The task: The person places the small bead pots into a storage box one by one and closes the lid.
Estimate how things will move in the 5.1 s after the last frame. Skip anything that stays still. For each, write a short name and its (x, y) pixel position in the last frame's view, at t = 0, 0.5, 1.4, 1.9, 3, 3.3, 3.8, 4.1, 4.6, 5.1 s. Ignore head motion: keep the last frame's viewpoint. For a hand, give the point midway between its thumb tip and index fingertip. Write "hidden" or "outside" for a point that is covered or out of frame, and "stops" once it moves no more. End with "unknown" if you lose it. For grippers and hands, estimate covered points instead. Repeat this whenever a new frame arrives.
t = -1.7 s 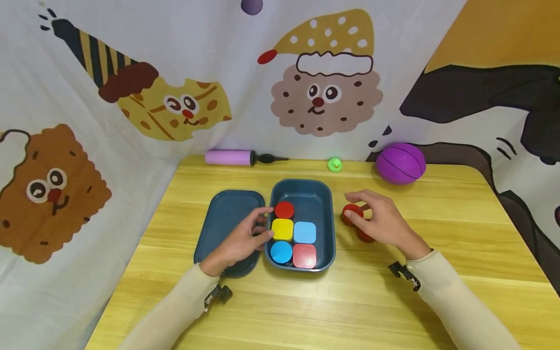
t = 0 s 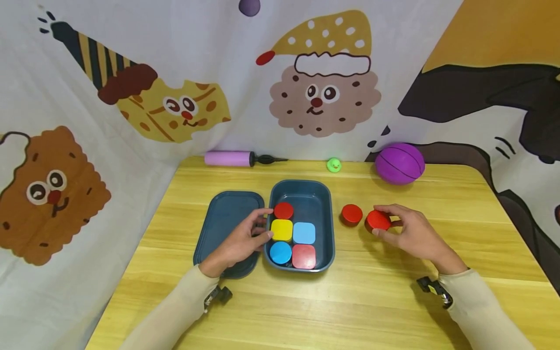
round red bead pot: (378, 222) (367, 207) (319, 198) (303, 207) (303, 213) stops
right hand: (375, 221) (364, 207) (315, 198) (301, 208) (305, 207) (317, 202) (339, 199) (343, 206) (346, 213) (349, 211)

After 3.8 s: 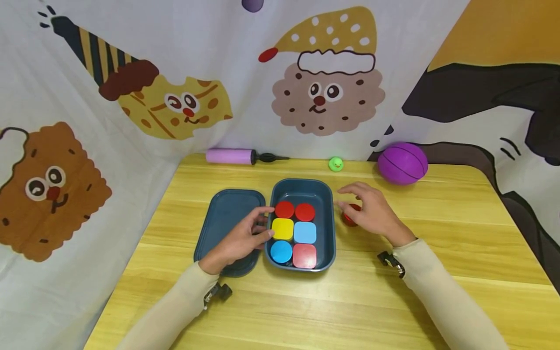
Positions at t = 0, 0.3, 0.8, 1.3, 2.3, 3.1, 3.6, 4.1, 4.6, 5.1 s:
round red bead pot: (352, 214) (352, 214) (353, 213) (354, 211) (332, 189) (301, 188) (295, 192) (293, 194) stops
right hand: (341, 199) (345, 205) (348, 213) (350, 211) (329, 189) (299, 190) (294, 193) (293, 195) (295, 196) (289, 206)

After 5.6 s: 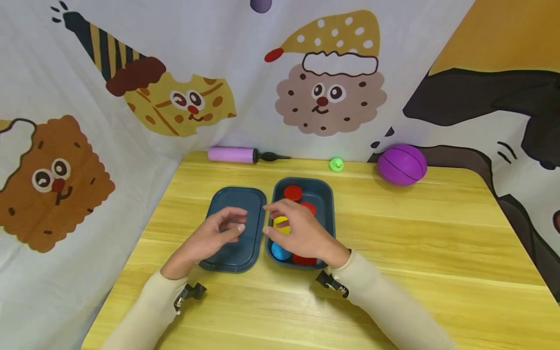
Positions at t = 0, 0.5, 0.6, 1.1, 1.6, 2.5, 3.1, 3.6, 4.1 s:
dark blue box lid: (233, 228) (233, 228) (233, 228) (233, 228) (230, 229) (219, 219) (246, 214) (269, 214) (295, 209)
left hand: (246, 220) (217, 220) (212, 219) (209, 220) (204, 220) (191, 213) (216, 212) (237, 210) (259, 210)
right hand: (264, 220) (243, 227) (240, 225) (239, 215) (243, 220) (253, 211) (281, 202) (307, 193) (331, 176)

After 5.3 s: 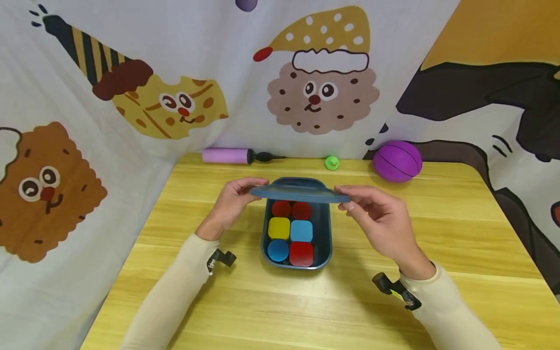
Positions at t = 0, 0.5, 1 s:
dark blue box lid: (300, 194) (297, 208) (297, 217)
right hand: (346, 198) (340, 229) (336, 233)

